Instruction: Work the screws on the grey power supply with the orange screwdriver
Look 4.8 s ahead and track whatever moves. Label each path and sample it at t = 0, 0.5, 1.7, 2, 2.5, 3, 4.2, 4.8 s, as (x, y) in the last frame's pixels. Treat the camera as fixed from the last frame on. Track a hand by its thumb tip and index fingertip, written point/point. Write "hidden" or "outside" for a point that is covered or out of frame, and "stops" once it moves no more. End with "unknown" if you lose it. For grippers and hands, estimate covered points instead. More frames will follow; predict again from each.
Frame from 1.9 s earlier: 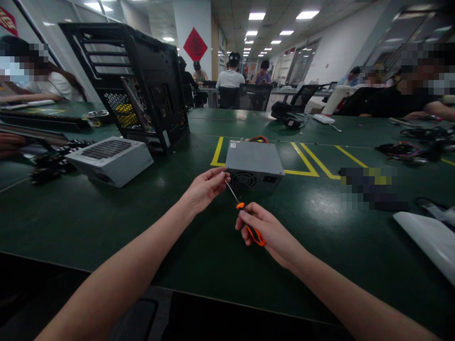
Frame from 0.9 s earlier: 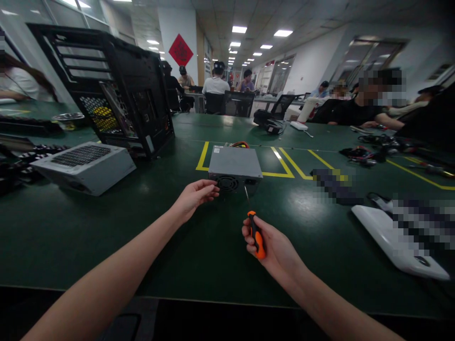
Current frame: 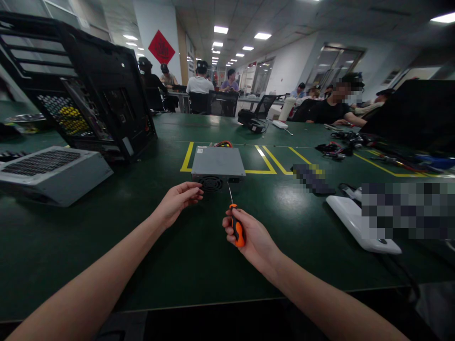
left hand: (200, 189)/(202, 185) (197, 188)/(199, 185) (208, 179)/(217, 171) (208, 180)/(216, 171) (210, 183)/(215, 170) (206, 181)/(213, 171) (214, 183)/(211, 172) (215, 181)/(210, 172)
right hand: (232, 210)/(228, 213) (235, 208)/(231, 212) (233, 206)/(226, 210) (233, 206)/(229, 212) (232, 204)/(231, 211) (231, 203)/(222, 211) (224, 206)/(223, 210) (223, 206)/(222, 210)

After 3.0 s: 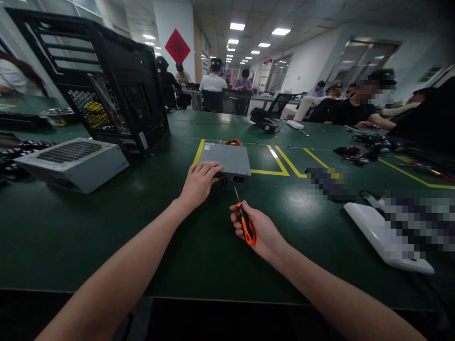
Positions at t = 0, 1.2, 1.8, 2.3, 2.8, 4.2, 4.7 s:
left hand: (217, 178)/(225, 169) (225, 180)/(223, 169) stops

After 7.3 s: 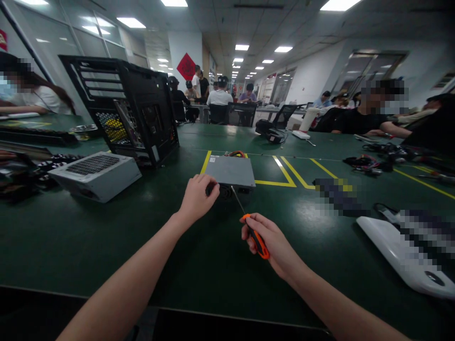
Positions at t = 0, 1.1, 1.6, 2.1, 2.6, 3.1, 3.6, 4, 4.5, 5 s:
orange and black screwdriver: (250, 224) (235, 230) (234, 233) (234, 235) (233, 234) (231, 234) (228, 237) (228, 238) (239, 234) (244, 228)
left hand: (219, 189)/(218, 189) (213, 185)/(213, 178) (215, 189)/(217, 181) (216, 190)/(217, 183) (216, 189)/(220, 189) (218, 190)/(222, 195) (220, 191)/(225, 197) (221, 192)/(224, 197) (222, 194)/(218, 200) (228, 203)/(225, 207)
right hand: (246, 217)/(242, 222) (236, 227)/(228, 226) (233, 229)/(226, 230) (233, 229)/(224, 233) (233, 229)/(223, 233) (231, 228)/(222, 231) (229, 233)/(220, 236) (228, 235)/(220, 237) (239, 229)/(231, 229) (244, 225)/(238, 225)

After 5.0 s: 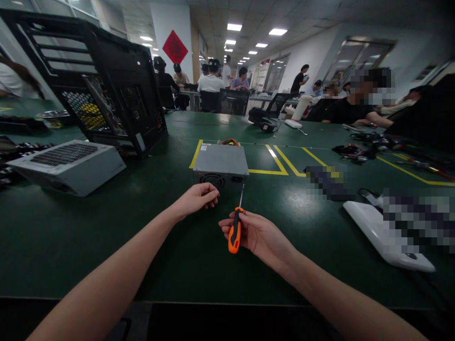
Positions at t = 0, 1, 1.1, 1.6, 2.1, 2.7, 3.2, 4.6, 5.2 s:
orange and black screwdriver: (237, 218) (238, 215) (238, 216) (238, 215) (238, 215) (246, 214) (264, 211) (258, 202) (255, 203)
left hand: (220, 192)/(218, 197) (220, 195)/(221, 195) (220, 195)/(221, 195) (221, 196)/(222, 196) (220, 196)/(221, 196) (220, 196)/(221, 196) (223, 203)/(226, 201) (224, 198)/(237, 183) (224, 199)/(237, 183)
right hand: (238, 214)/(231, 215) (239, 212)/(233, 213) (238, 212)/(232, 213) (239, 211)/(233, 212) (239, 211)/(232, 212) (240, 207)/(241, 212) (264, 209)/(263, 208) (257, 213)/(263, 205) (258, 216)/(261, 203)

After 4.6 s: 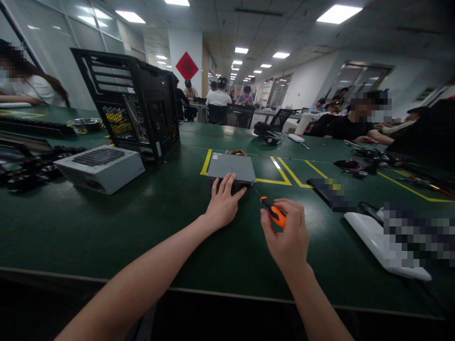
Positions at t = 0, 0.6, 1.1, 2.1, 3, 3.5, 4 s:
right hand: (267, 213)/(272, 206) (267, 216)/(271, 204) (271, 214)/(276, 203) (261, 218)/(265, 221) (264, 215)/(272, 208) (265, 218)/(266, 215) (263, 216)/(267, 208)

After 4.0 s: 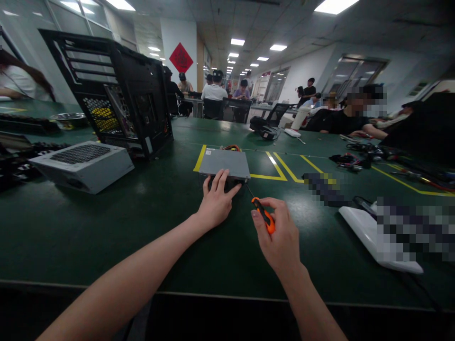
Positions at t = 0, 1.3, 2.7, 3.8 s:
orange and black screwdriver: (259, 206) (258, 205) (257, 206) (245, 209)
left hand: (228, 200)/(241, 185) (232, 198)/(245, 185) (233, 199)/(245, 185) (230, 201)/(233, 192)
right hand: (255, 214)/(259, 205) (256, 215)/(257, 213) (257, 217)/(255, 215) (246, 220)/(238, 212)

